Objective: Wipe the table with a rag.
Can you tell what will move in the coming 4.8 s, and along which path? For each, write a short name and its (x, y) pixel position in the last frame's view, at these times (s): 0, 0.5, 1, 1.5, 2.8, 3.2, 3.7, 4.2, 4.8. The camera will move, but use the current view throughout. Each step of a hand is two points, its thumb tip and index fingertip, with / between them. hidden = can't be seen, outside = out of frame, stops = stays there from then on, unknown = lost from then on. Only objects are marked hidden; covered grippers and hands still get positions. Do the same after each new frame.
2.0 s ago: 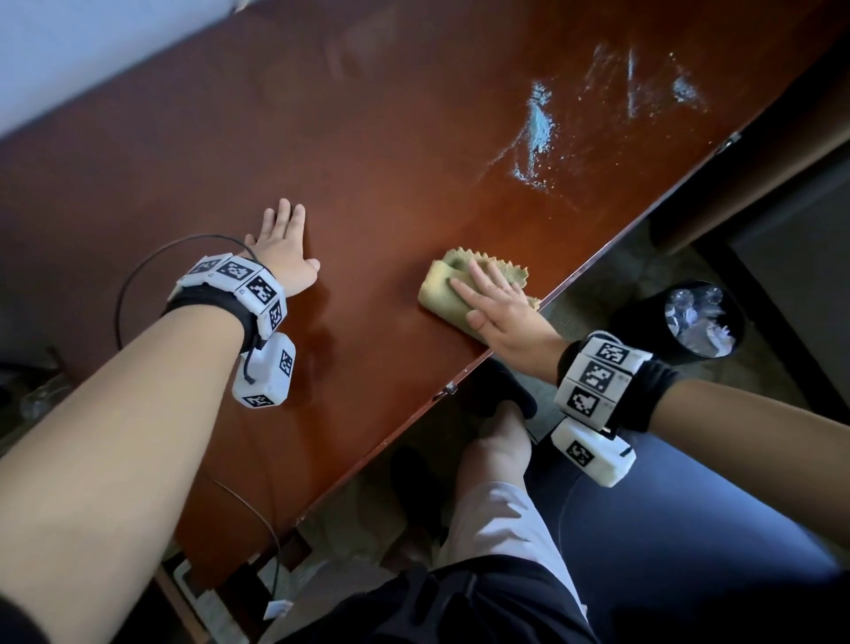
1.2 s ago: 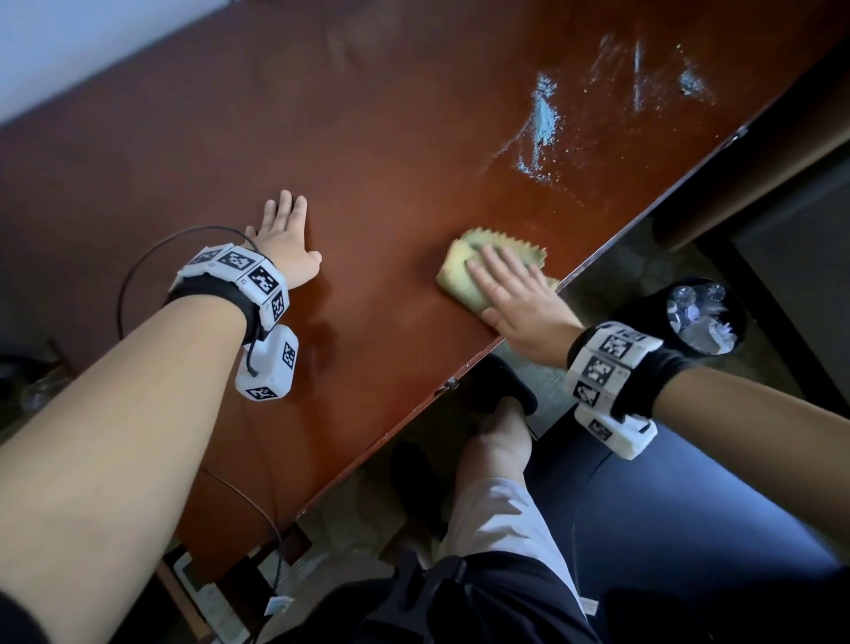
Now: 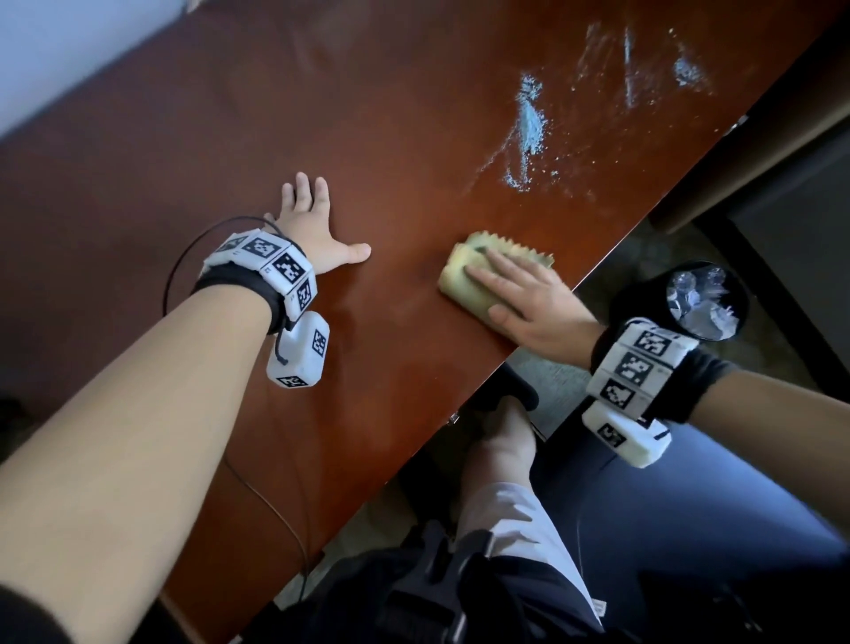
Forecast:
yellow-green rag: (489, 276) (411, 356) (433, 343) (535, 261) (477, 302) (552, 240) (590, 224) (478, 268) (599, 183)
left hand: (368, 249)/(317, 180) (328, 290)/(296, 229) (327, 291)/(295, 232) (326, 292)/(295, 232) (327, 291)/(294, 230) (326, 289)/(293, 229) (395, 209)/(355, 160) (416, 207)/(379, 138) (415, 207)/(378, 138)
right hand: (488, 303)/(468, 260) (394, 387)/(376, 330) (415, 372)/(400, 316) (508, 273)/(517, 226) (454, 322)/(452, 265) (523, 256)/(533, 204) (557, 239)/(571, 191) (465, 303)/(439, 256) (567, 196)/(578, 148)

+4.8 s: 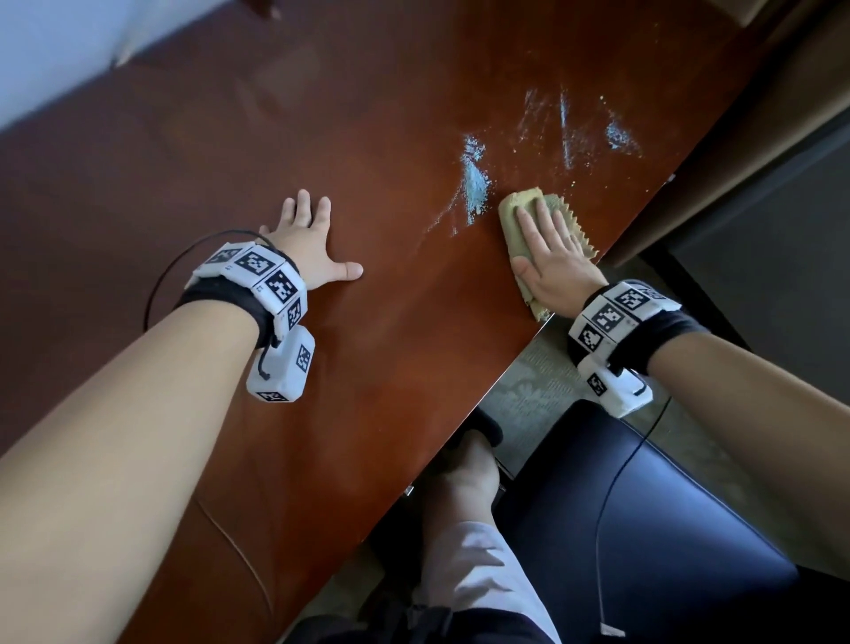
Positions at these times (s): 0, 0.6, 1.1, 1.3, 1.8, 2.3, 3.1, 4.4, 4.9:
yellow-green rag: (542, 244) (429, 289) (508, 203) (504, 209) (432, 244) (515, 153) (421, 220) (456, 134) (529, 112)
left hand: (361, 269)/(322, 198) (360, 269)/(322, 199) (355, 271)/(323, 199) (354, 272)/(322, 200) (356, 272)/(322, 199) (354, 272)/(321, 200) (355, 272)/(322, 198) (357, 267)/(324, 193) (370, 184)/(336, 136)
right hand: (513, 257)/(520, 209) (417, 317)/(395, 270) (486, 220)/(483, 176) (480, 225)/(481, 178) (406, 264)/(400, 214) (488, 164)/(491, 126) (396, 248)/(385, 197) (424, 147)/(428, 105) (500, 120)/(514, 84)

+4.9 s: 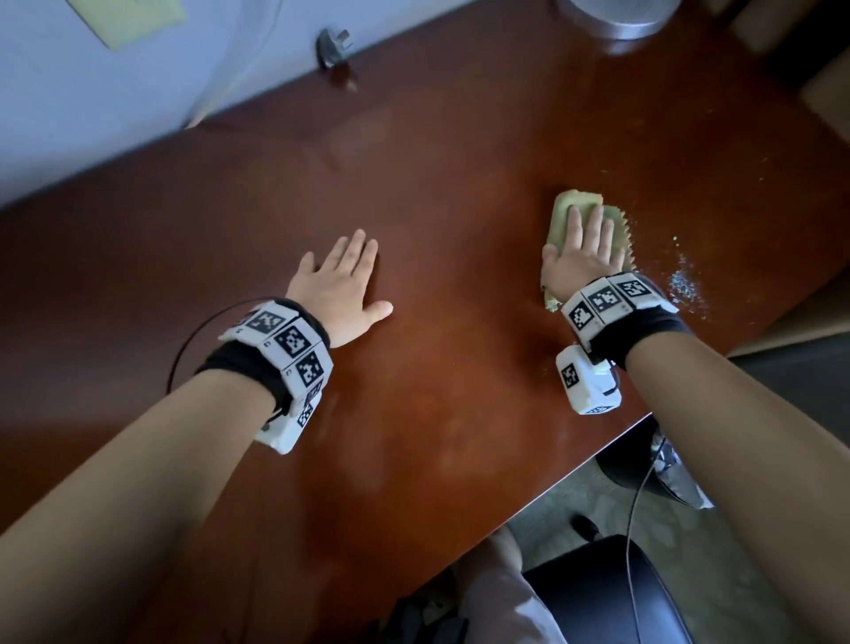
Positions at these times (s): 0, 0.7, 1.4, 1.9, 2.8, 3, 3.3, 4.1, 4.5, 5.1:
yellow-green rag: (586, 242) (491, 298) (516, 303) (514, 289) (545, 307) (531, 309) (502, 308) (486, 344) (567, 326) (451, 304)
left hand: (389, 298)/(369, 238) (382, 272)/(362, 208) stops
right hand: (550, 245)/(577, 207) (457, 320)/(465, 260) (479, 329)/(491, 273) (472, 299)/(496, 247) (513, 334)/(526, 277) (492, 323)/(510, 273) (473, 329)/(482, 279) (457, 372)/(465, 317) (542, 351)/(554, 302) (436, 332)/(423, 282)

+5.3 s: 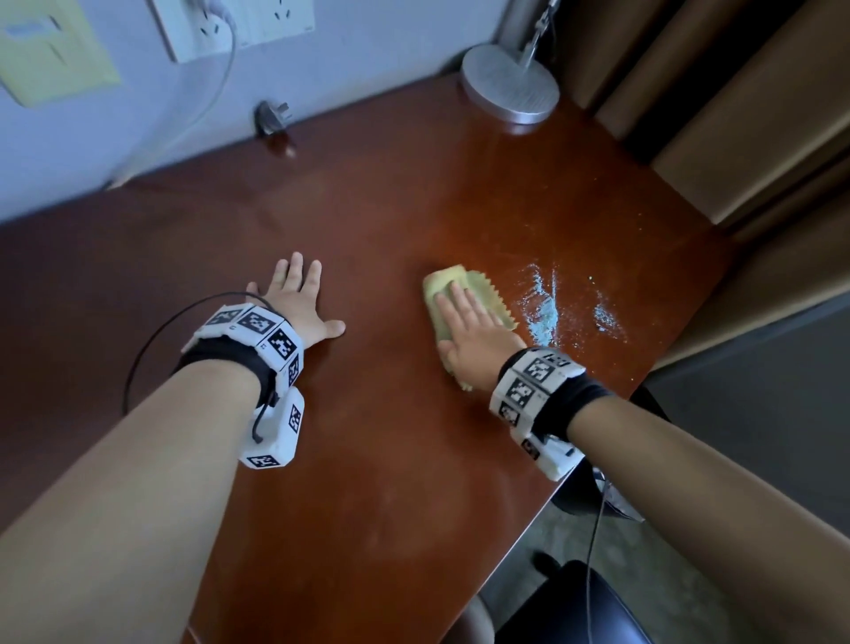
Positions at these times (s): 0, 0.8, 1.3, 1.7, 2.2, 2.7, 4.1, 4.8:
yellow-green rag: (465, 319) (424, 328) (506, 289) (439, 256) (455, 246) (481, 217) (503, 234) (552, 253)
left hand: (342, 325)/(311, 262) (342, 325)/(310, 261) (341, 324)/(311, 261) (343, 324)/(311, 260) (345, 326)/(314, 253) (343, 324)/(313, 251) (409, 276)/(366, 223) (402, 290)/(363, 225)
right hand: (442, 339)/(440, 292) (399, 357)/(394, 305) (478, 297)/(483, 258) (420, 273)/(411, 231) (432, 263)/(429, 220) (451, 231)/(464, 196) (477, 245)/(484, 211) (529, 252)/(551, 226)

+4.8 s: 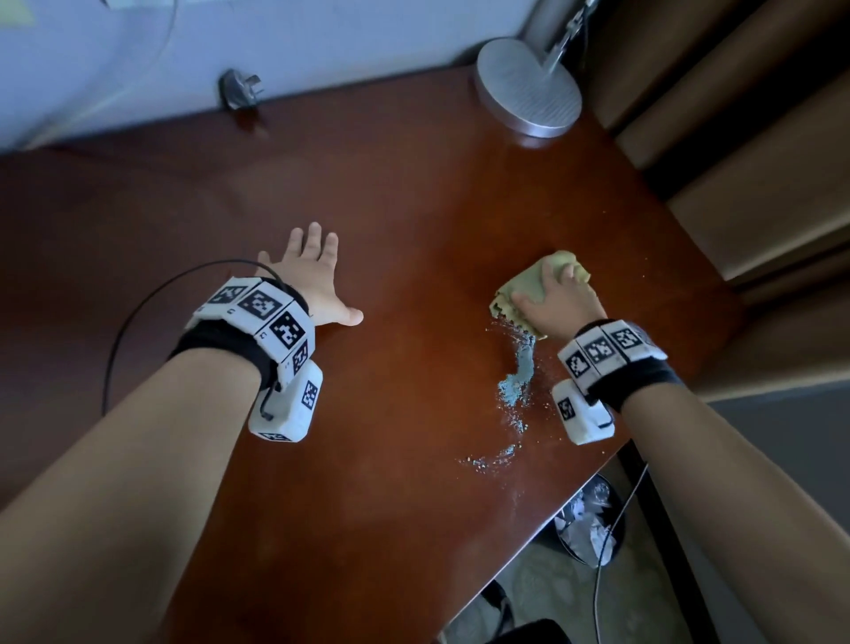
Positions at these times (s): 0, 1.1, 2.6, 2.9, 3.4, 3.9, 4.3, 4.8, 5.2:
yellow-green rag: (541, 292) (489, 258) (429, 263) (381, 238) (467, 339) (429, 301) (363, 375) (439, 403) (375, 358)
left hand: (360, 316)/(328, 233) (358, 317)/(328, 228) (349, 321)/(296, 235) (337, 331)/(284, 241) (335, 331)/(284, 244) (313, 331)/(283, 252) (267, 370)/(250, 283) (261, 394)/(239, 313) (241, 428)/(220, 341)
right hand: (515, 289)/(545, 260) (505, 267)/(489, 230) (422, 273)/(392, 242) (374, 250)/(328, 229) (472, 369)/(424, 364) (415, 321)/(383, 292) (344, 410)/(309, 390) (434, 446)/(396, 431) (339, 375)/(336, 317)

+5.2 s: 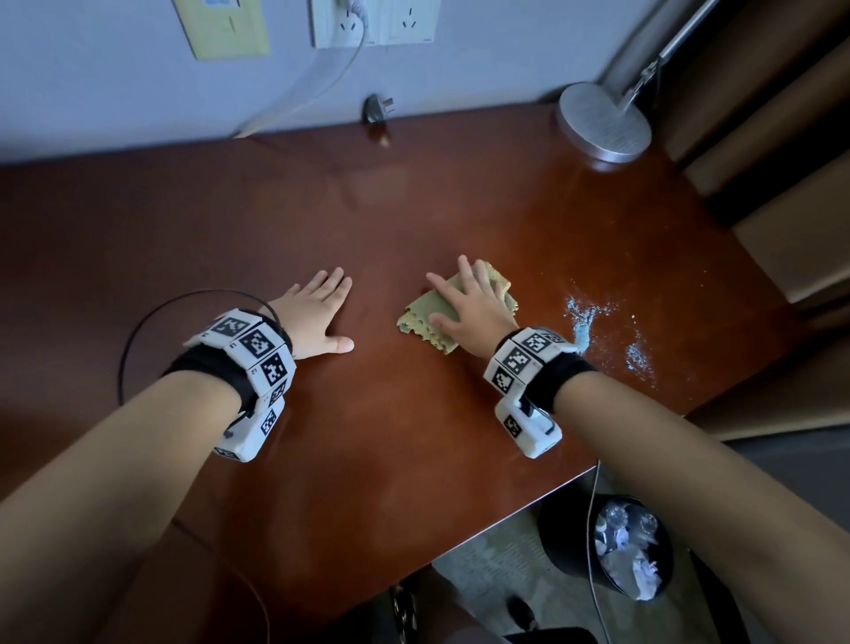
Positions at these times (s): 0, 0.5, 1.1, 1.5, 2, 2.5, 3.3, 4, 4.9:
yellow-green rag: (457, 307) (423, 310) (448, 406) (496, 359) (413, 404) (510, 376) (475, 425) (487, 450) (565, 401)
left hand: (351, 341)/(344, 278) (347, 345)/(339, 283) (347, 344)/(337, 283) (347, 344)/(337, 284) (348, 344)/(339, 284) (347, 342)/(337, 285) (348, 342)/(337, 284) (347, 344)/(336, 285) (431, 339)/(395, 275)
right hand: (428, 314)/(430, 272) (401, 316)/(397, 287) (455, 446)/(410, 412) (479, 390)/(457, 341) (379, 456)/(374, 414) (497, 422)/(471, 346) (459, 454)/(454, 402) (458, 476)/(469, 419) (545, 430)/(546, 383)

